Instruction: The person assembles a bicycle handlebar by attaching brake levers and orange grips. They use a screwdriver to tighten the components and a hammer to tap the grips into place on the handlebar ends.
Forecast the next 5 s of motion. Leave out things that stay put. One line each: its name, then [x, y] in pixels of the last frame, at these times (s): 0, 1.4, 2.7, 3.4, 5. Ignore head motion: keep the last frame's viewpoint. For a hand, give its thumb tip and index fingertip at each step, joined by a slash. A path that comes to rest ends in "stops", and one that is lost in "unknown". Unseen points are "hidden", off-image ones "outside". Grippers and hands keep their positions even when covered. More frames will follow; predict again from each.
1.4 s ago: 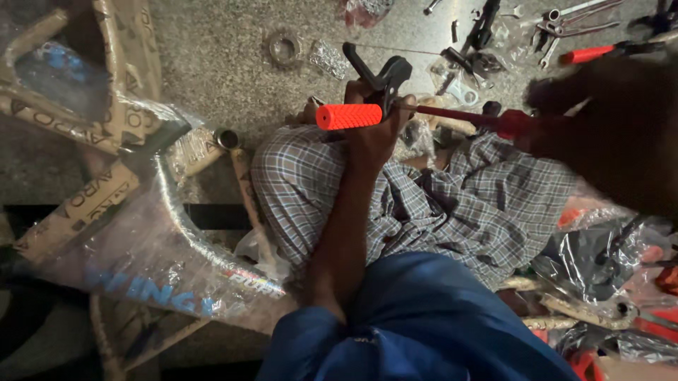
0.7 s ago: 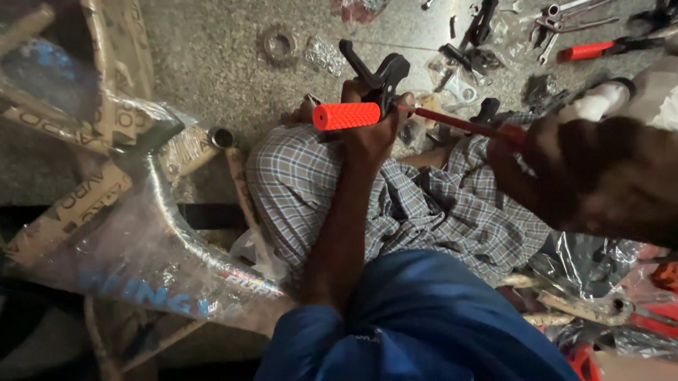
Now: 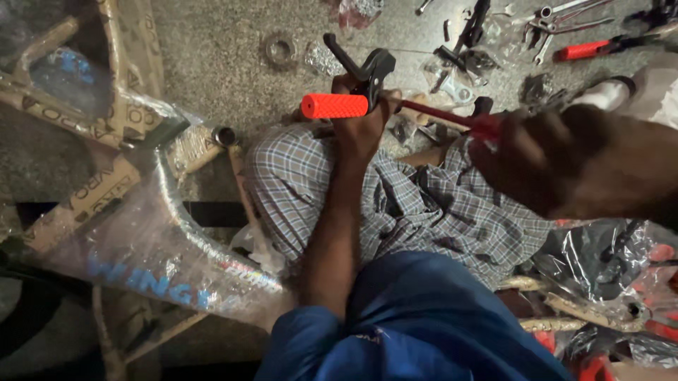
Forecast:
handlebar with orange grips and brake levers: [394, 108] [373, 128] [351, 150] [352, 147] [346, 141]
red screwdriver: [475, 125] [498, 172] [473, 195] [478, 187] [464, 179]
left hand: [396, 96]/[368, 84] [326, 115]/[314, 111] [430, 153]/[427, 131] [430, 150]/[431, 132] [424, 141]/[421, 126]
right hand: [504, 152]/[484, 133] [518, 210]/[526, 179] [500, 225]/[497, 194] [506, 199]/[508, 179] [505, 182]/[486, 176]

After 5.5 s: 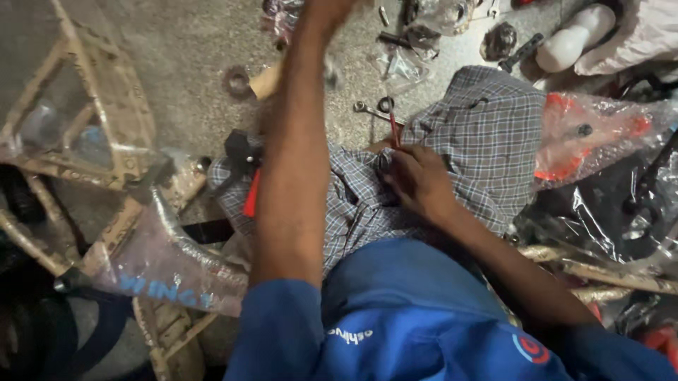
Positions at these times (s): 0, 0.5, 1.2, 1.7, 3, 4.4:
handlebar with orange grips and brake levers: [307, 86] [275, 49] [346, 10] outside stops
short black metal tube: [314, 98] [314, 98] [314, 98] [350, 61] [362, 32] [380, 41]
right hand: [389, 179]/[392, 150] [420, 78]/[420, 65] outside [403, 49]/[407, 41] [366, 60]/[369, 44] [658, 154]/outside

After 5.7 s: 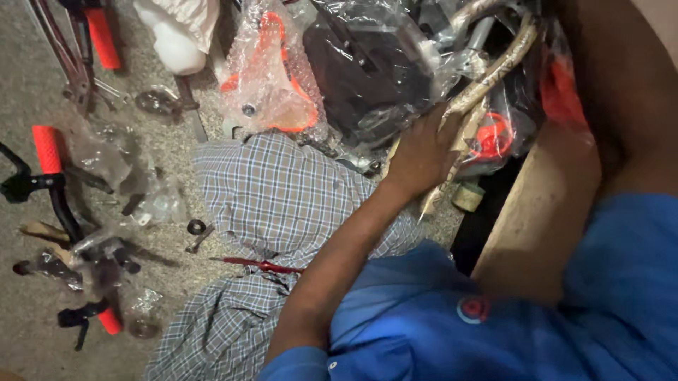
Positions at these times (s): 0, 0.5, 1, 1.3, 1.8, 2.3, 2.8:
paper-wrapped bicycle fork: [485, 76] [484, 99] [475, 140] [470, 167] stops
white bottle in clear plastic bag: hidden hidden hidden hidden [150, 262] [158, 257] [190, 262]
left hand: [453, 153]/[457, 113] [451, 136]/[450, 97] [440, 119]/[431, 69] [330, 135]/[316, 89] [115, 274]/[118, 262] [167, 254]/[139, 250] [172, 253]/[168, 241]

